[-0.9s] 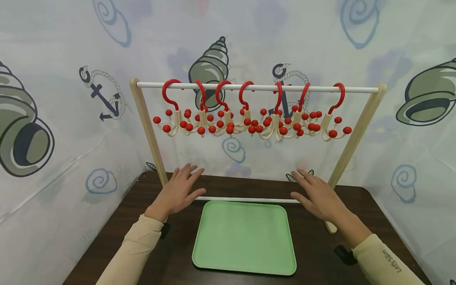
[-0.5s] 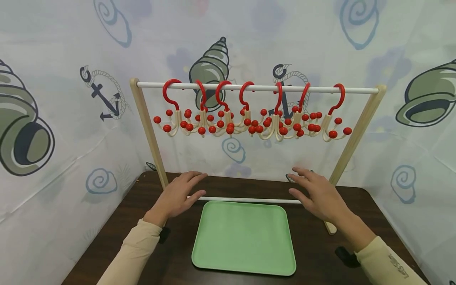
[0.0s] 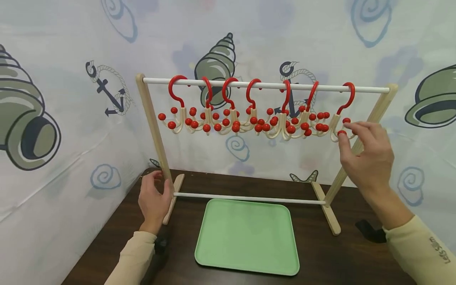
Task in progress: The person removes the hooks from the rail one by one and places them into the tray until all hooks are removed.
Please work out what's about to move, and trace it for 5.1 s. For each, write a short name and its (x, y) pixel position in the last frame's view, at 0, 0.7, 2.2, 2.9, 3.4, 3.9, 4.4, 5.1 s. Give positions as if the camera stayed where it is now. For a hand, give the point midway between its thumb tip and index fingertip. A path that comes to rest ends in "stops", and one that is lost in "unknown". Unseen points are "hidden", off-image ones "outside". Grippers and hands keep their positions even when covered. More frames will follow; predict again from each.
red and cream multi-prong hook: (335, 121) (338, 119) (366, 135) (296, 206) (283, 214) (278, 212) stops
left hand: (159, 176) (166, 183) stops
right hand: (334, 129) (330, 115) (359, 134) (290, 205) (276, 211) (273, 210) (273, 211) (304, 181)

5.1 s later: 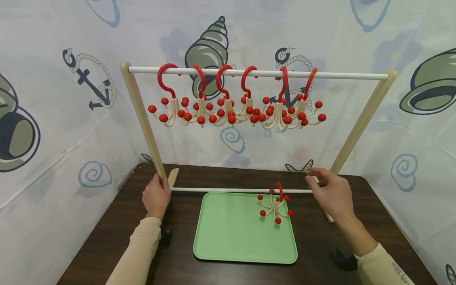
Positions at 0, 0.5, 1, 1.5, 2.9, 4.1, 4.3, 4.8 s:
red and cream multi-prong hook: (301, 107) (301, 107) (303, 107) (307, 105) (326, 107) (310, 230) (300, 237) (291, 234)
right hand: (301, 173) (315, 112) (298, 102) (301, 102) (325, 103) (306, 227) (295, 234) (284, 232)

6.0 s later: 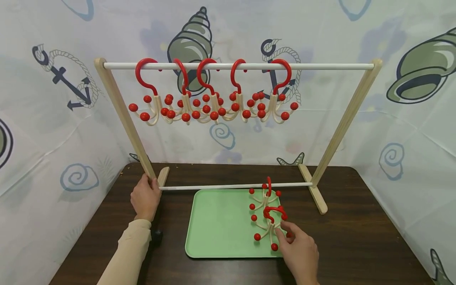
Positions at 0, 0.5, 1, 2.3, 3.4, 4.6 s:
red and cream multi-prong hook: (273, 102) (273, 102) (273, 102) (287, 94) (258, 175) (244, 200)
right hand: (273, 226) (304, 186) (282, 114) (282, 89) (253, 173) (237, 200)

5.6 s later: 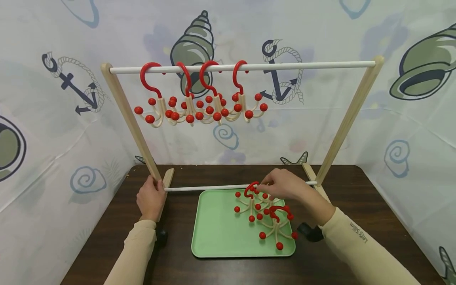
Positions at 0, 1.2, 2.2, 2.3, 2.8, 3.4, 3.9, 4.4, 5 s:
red and cream multi-prong hook: (242, 102) (242, 101) (249, 95) (252, 96) (269, 101) (281, 96) (283, 99) (280, 119) (278, 119)
red and cream multi-prong hook: (217, 103) (217, 103) (217, 103) (217, 103) (232, 103) (248, 100) (249, 102) stops
right hand: (253, 189) (238, 93) (244, 91) (245, 91) (259, 98) (274, 93) (277, 96) (274, 117) (271, 117)

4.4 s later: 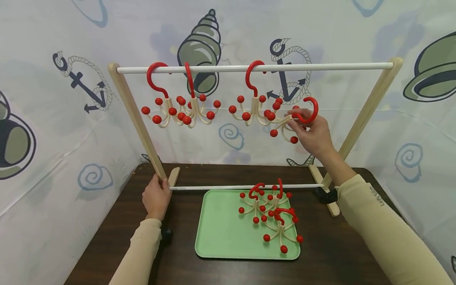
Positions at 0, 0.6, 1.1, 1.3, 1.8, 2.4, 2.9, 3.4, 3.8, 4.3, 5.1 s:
red and cream multi-prong hook: (287, 120) (285, 120) (280, 141) (277, 157) (262, 201) (255, 227) (255, 233) stops
right hand: (282, 118) (278, 118) (274, 138) (270, 154) (256, 199) (248, 228) (248, 233) (251, 228) (253, 229) (265, 230) (276, 144)

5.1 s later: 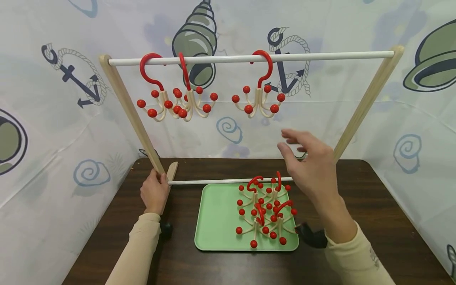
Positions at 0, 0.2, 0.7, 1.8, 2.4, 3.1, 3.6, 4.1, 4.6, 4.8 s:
red and cream multi-prong hook: (259, 95) (259, 95) (258, 95) (257, 91) (265, 97) (233, 170) (226, 191) (229, 195) (233, 196) (233, 196)
right hand: (275, 137) (268, 106) (252, 89) (251, 88) (258, 95) (225, 167) (220, 187) (225, 192) stops

